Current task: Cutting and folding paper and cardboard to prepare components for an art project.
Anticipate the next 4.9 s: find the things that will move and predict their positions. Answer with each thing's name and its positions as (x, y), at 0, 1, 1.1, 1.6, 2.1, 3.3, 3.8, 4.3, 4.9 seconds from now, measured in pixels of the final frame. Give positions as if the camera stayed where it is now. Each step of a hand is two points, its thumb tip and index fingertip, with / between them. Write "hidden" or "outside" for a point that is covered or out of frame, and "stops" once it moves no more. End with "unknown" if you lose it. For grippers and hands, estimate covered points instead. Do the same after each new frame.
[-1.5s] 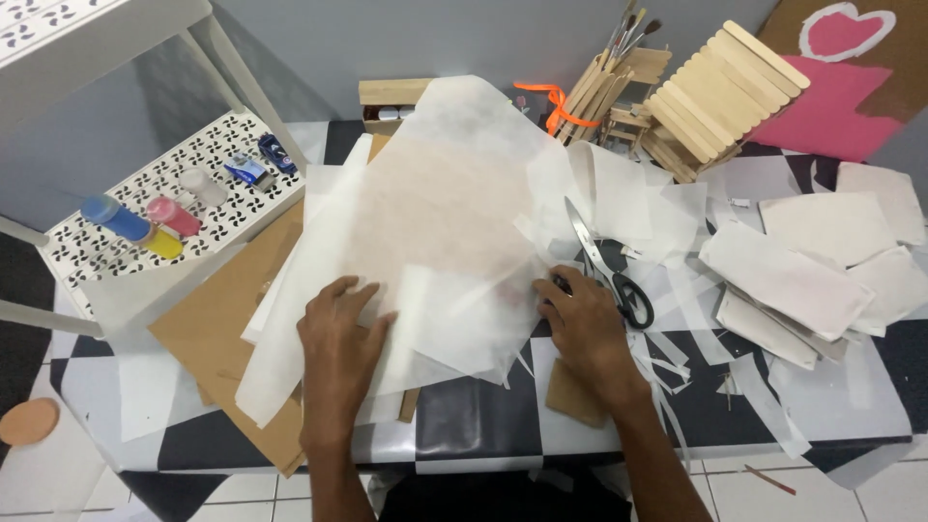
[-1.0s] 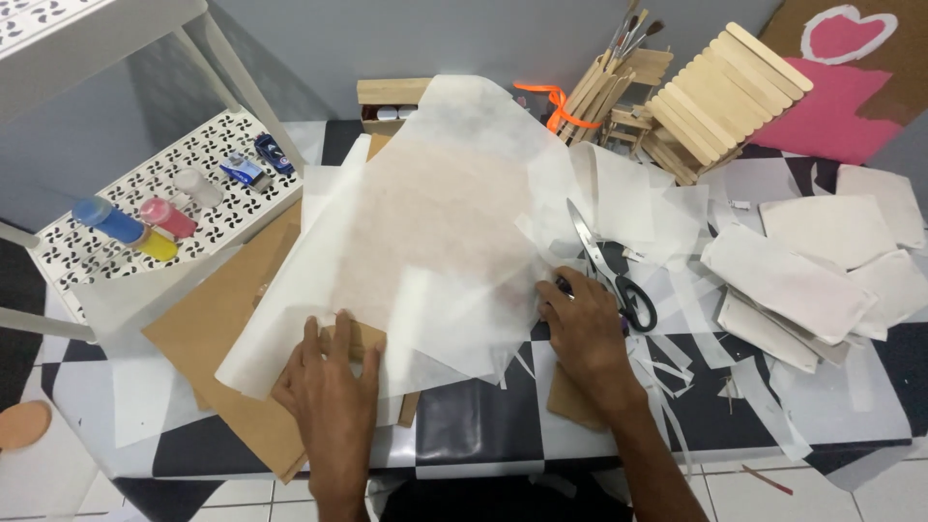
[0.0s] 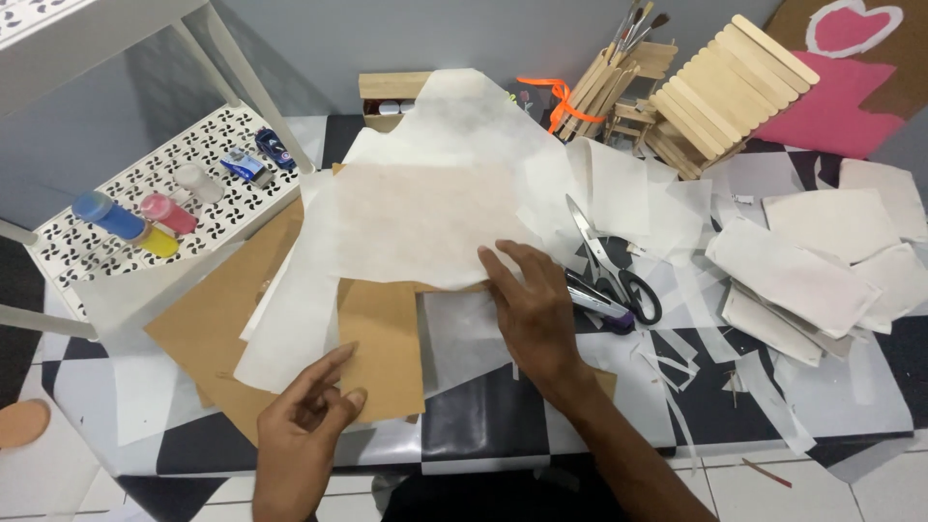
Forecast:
large patterned cardboard sheet: (394, 283) (292, 425) (255, 424) (456, 223) (577, 174) (514, 140) (580, 161) (565, 182) (608, 189)
large translucent white paper sheet: (442, 203) (455, 195) (454, 195) (415, 173) stops
black-handled scissors: (612, 268) (612, 268) (612, 268) (612, 268) hidden (700, 317) (574, 321) (561, 314) (654, 326)
left hand: (359, 390)/(352, 348) (164, 430)/(188, 432) (118, 437)/(142, 440) (239, 380)/(243, 380) (425, 243)/(443, 240) (368, 236)/(388, 210) (398, 236)/(406, 208) (422, 245)/(428, 220) (444, 316)/(449, 245)
right hand: (490, 277)/(484, 251) (476, 259)/(479, 254) (473, 262)/(477, 256) (621, 216)/(563, 203) (693, 237)/(654, 225) (694, 360)/(702, 302) (588, 403)/(566, 324) (606, 384)/(552, 316) (713, 418)/(613, 340)

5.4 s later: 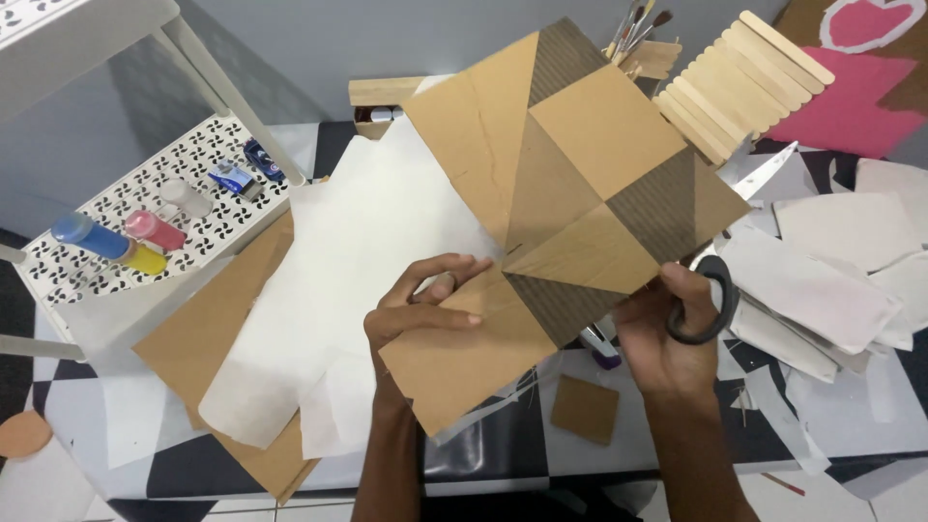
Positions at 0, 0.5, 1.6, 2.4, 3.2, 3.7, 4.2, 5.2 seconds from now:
large patterned cardboard sheet: (573, 196) (582, 149) (546, 130) (541, 134) (546, 138) (494, 175) (355, 217) (379, 207)
small rectangular cardboard piece: hidden hidden hidden hidden hidden hidden (312, 390) (370, 301)
black-handled scissors: (713, 254) (665, 254) (539, 338) (535, 325) (538, 329) (535, 332) (432, 371) (611, 263)
left hand: (458, 322)/(477, 323) (489, 257)/(496, 230) (476, 265)/(453, 235) (491, 257)/(468, 239) (501, 271)/(472, 255) (488, 300)/(470, 279) (380, 366)/(336, 335) (430, 318)/(402, 280)
right hand: (677, 260)/(656, 219) (615, 232)/(633, 210) (522, 380)/(519, 330) (517, 356)/(515, 316) (518, 360)/(522, 321) (517, 367)/(515, 331) (426, 422)/(425, 380) (609, 303)/(622, 264)

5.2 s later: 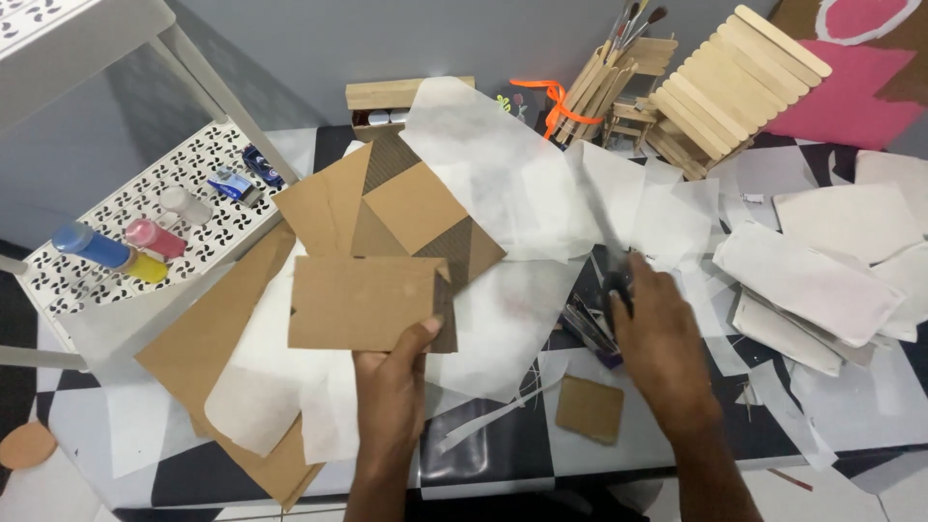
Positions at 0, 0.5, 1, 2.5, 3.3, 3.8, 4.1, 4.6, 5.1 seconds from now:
small rectangular cardboard piece: (371, 304) (450, 264) (440, 238) (450, 294) (443, 289) (447, 295) (468, 300) (463, 288) (496, 260)
black-handled scissors: (612, 261) (660, 285) (665, 277) (557, 344) (552, 345) (561, 351) (569, 343) (622, 273) (641, 284)
left hand: (432, 320)/(403, 283) (488, 277)/(488, 267) (466, 277)/(482, 273) (506, 290)/(477, 272) (498, 283)/(462, 253) (511, 291)/(474, 259) (535, 304)/(511, 277) (520, 305)/(501, 276) (505, 306)/(506, 320)
right hand: (611, 301)/(623, 262) (648, 316)/(668, 318) (680, 294)/(688, 248) (544, 380)/(533, 333) (553, 394)/(530, 343) (545, 394)/(541, 352) (553, 383)/(542, 334) (619, 318)/(621, 279) (615, 317)/(641, 269)

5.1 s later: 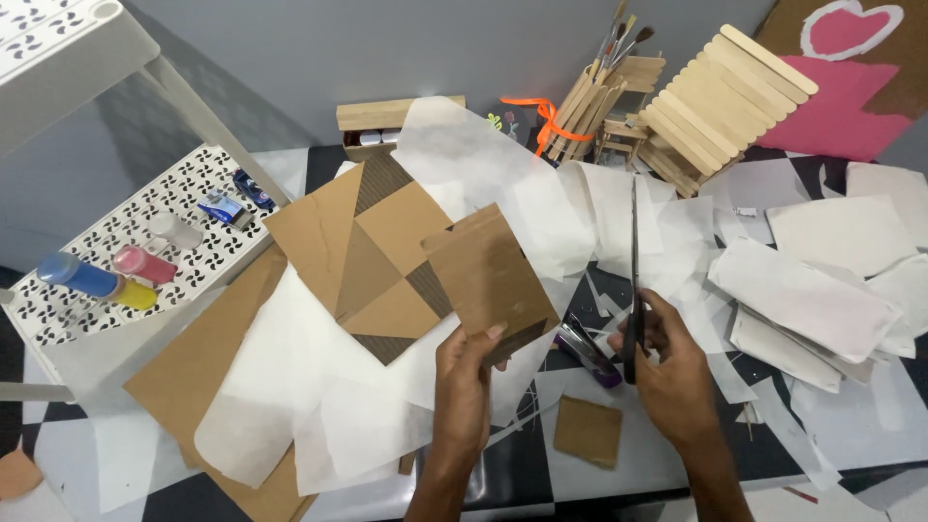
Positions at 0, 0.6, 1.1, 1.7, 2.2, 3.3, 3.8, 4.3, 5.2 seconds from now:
small rectangular cardboard piece: (489, 283) (547, 315) (480, 309) (430, 286) (427, 284) (479, 298) (492, 308) (455, 299) (447, 305)
large translucent white paper sheet: (486, 181) (486, 181) (486, 181) (486, 181) (486, 181) (486, 181) (486, 181) (486, 181) (503, 191)
black-handled scissors: (635, 304) (624, 312) (566, 344) (536, 384) (526, 378) (549, 376) (565, 358) (654, 289) (660, 337)
left hand: (498, 330)/(499, 344) (525, 337)/(560, 316) (468, 314)/(457, 282) (465, 305)/(412, 272) (462, 305)/(419, 274) (512, 324)/(475, 301) (520, 338)/(480, 302) (454, 311)/(440, 281) (448, 314)/(435, 287)
right hand: (610, 338)/(635, 288) (577, 353)/(595, 305) (569, 383)/(535, 334) (541, 442)/(516, 370) (527, 438)/(513, 369) (530, 409)/(529, 355) (547, 392)/(544, 336) (644, 323)/(680, 293) (634, 180)/(625, 179)

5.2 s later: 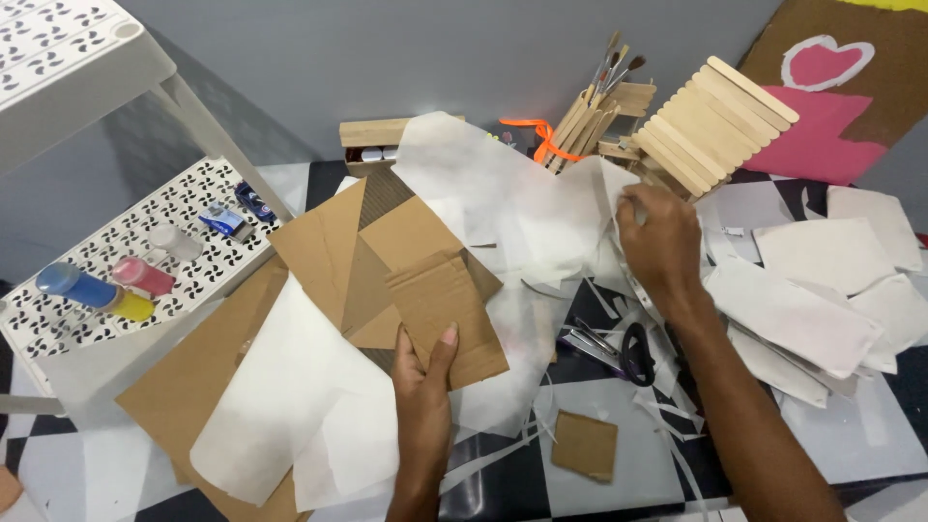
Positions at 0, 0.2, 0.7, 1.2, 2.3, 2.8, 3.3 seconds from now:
small rectangular cardboard piece: (447, 319) (445, 318) (443, 328) (422, 327) (290, 417) (258, 439) (294, 417)
large translucent white paper sheet: (508, 210) (526, 214) (581, 311) (573, 253) (561, 267) (600, 242) hidden
left hand: (448, 328)/(435, 301) (446, 328)/(433, 299) (444, 333)/(432, 305) (420, 329)/(398, 303) (289, 430)/(279, 418) (256, 448)/(243, 438) (292, 424)/(287, 433)
right hand: (626, 198)/(618, 198) (647, 154)/(641, 151) (745, 37)/(719, 34) outside (778, 108)/(821, 66) (812, 83)/(806, 87) unknown

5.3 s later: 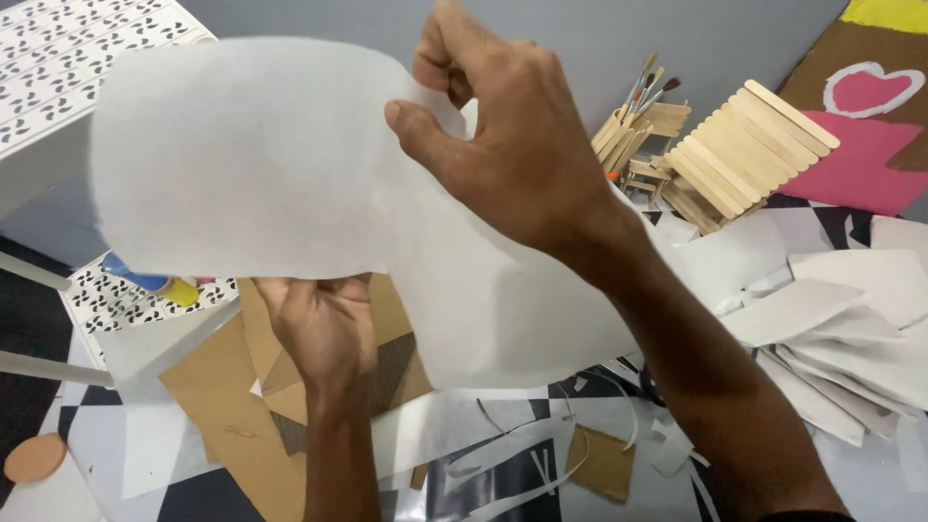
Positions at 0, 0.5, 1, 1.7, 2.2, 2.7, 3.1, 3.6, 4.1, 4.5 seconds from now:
small rectangular cardboard piece: hidden (219, 169) (299, 208) (482, 132) (620, 59) (572, 253) (556, 257) (540, 276) (535, 284) (533, 293)
large translucent white paper sheet: (406, 218) (472, 200) (533, 183) (588, 288) (581, 278) (532, 335) (518, 343) (505, 357) stops
left hand: (320, 246)/(253, 209) (289, 253)/(257, 209) (373, 246)/(320, 207) (506, 227)/(481, 144) (510, 200)/(521, 137) (507, 207)/(536, 181) (522, 228)/(513, 208) (506, 241)/(513, 222) (507, 251)/(511, 230) (511, 247)/(522, 226)

